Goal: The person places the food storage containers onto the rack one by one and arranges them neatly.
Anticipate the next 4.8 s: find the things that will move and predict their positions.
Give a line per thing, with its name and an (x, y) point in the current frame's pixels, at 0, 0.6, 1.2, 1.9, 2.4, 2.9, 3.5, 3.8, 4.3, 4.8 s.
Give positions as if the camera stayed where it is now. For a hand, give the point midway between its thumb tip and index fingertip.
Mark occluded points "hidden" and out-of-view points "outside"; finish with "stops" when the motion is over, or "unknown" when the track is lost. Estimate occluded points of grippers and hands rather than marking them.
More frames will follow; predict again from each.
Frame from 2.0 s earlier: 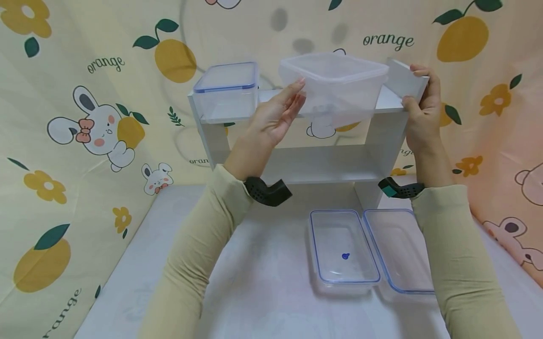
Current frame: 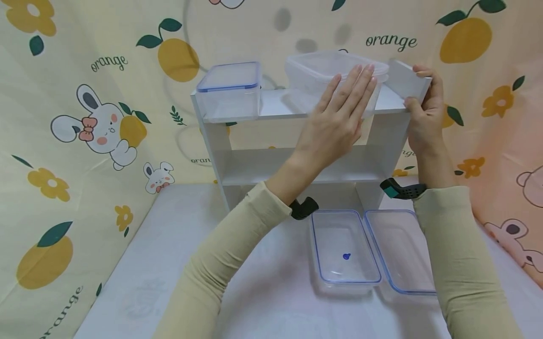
clear container with colorless lid: (336, 86) (331, 84) (326, 82) (321, 80) stops
left hand: (373, 95) (347, 92) unknown

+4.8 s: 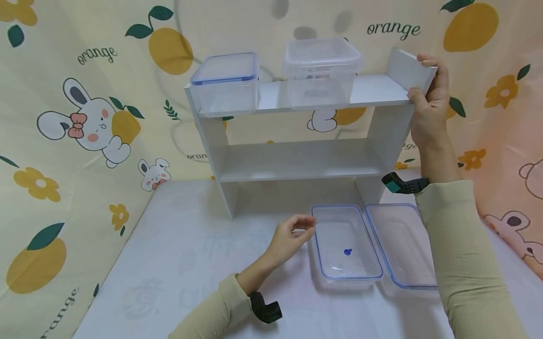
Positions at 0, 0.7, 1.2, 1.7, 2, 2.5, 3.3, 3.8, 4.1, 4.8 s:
blue-rimmed clear container with blue valve: (346, 246) (346, 246) (346, 246) (346, 246) (346, 245) (338, 249) (335, 248) (330, 241) (325, 237) (313, 226)
left hand: (320, 225) (318, 235) (316, 237) (321, 244) (321, 245) (317, 246) (317, 247) (312, 239) (307, 233) (293, 223)

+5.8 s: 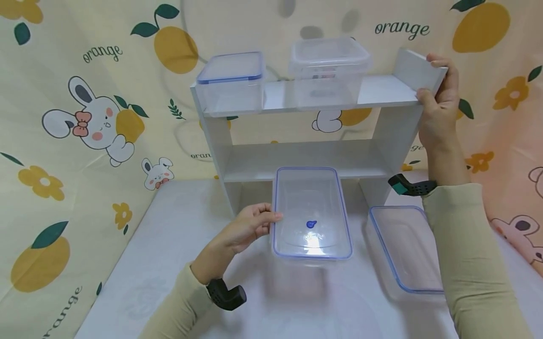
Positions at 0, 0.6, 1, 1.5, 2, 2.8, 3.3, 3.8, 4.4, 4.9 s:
blue-rimmed clear container with blue valve: (311, 219) (304, 207) (299, 200) (290, 190) (284, 185) (285, 185) (285, 179) (281, 171) (276, 162) (276, 162)
left hand: (287, 216) (280, 205) (274, 199) (264, 191) (259, 186) (261, 182) (258, 178) (255, 173) (248, 165) (245, 174)

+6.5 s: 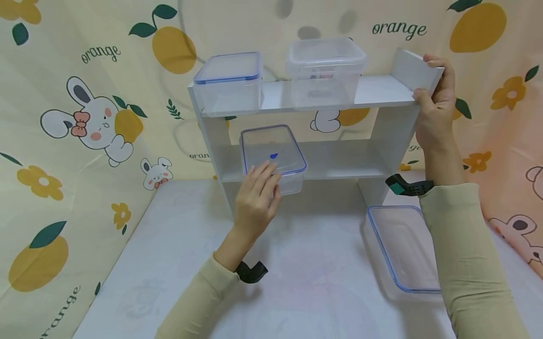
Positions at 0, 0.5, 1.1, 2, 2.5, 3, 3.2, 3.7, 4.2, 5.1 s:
blue-rimmed clear container with blue valve: (273, 161) (272, 160) (256, 157) (248, 154) stops
left hand: (282, 178) (287, 175) (266, 171) (257, 170) (274, 187) (300, 211) (308, 218) (334, 237) (350, 247) (383, 254)

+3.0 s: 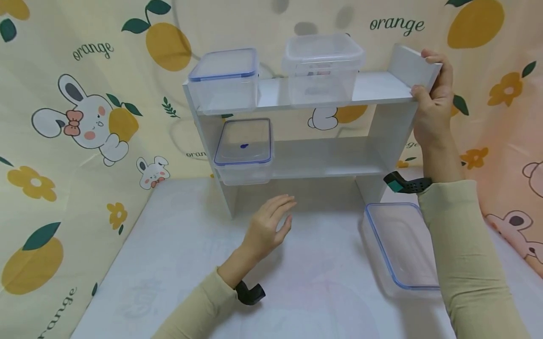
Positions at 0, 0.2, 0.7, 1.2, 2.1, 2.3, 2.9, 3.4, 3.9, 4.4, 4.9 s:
large blue-rimmed clear container: (405, 249) (405, 249) (405, 249) (405, 249) (405, 249) (405, 249) (406, 250) (401, 251) (393, 252) (377, 254) (359, 256)
left hand: (298, 209) (306, 217) (332, 235) (349, 245) (381, 251) (383, 251) (387, 251) (382, 253) (374, 256) (353, 257) (334, 257)

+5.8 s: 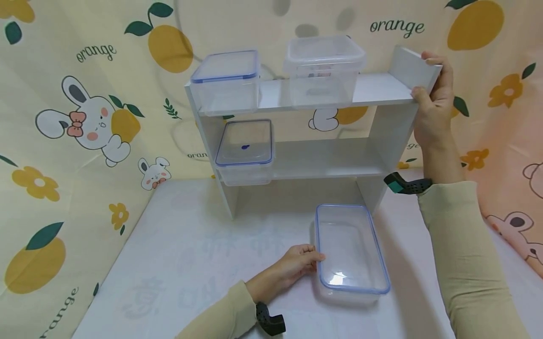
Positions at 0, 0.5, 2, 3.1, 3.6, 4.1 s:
large blue-rimmed clear container: (350, 253) (347, 247) (340, 223) (335, 203) (329, 188) (329, 187)
left hand: (329, 257) (325, 250) (313, 230) (305, 210) (302, 196) (302, 192)

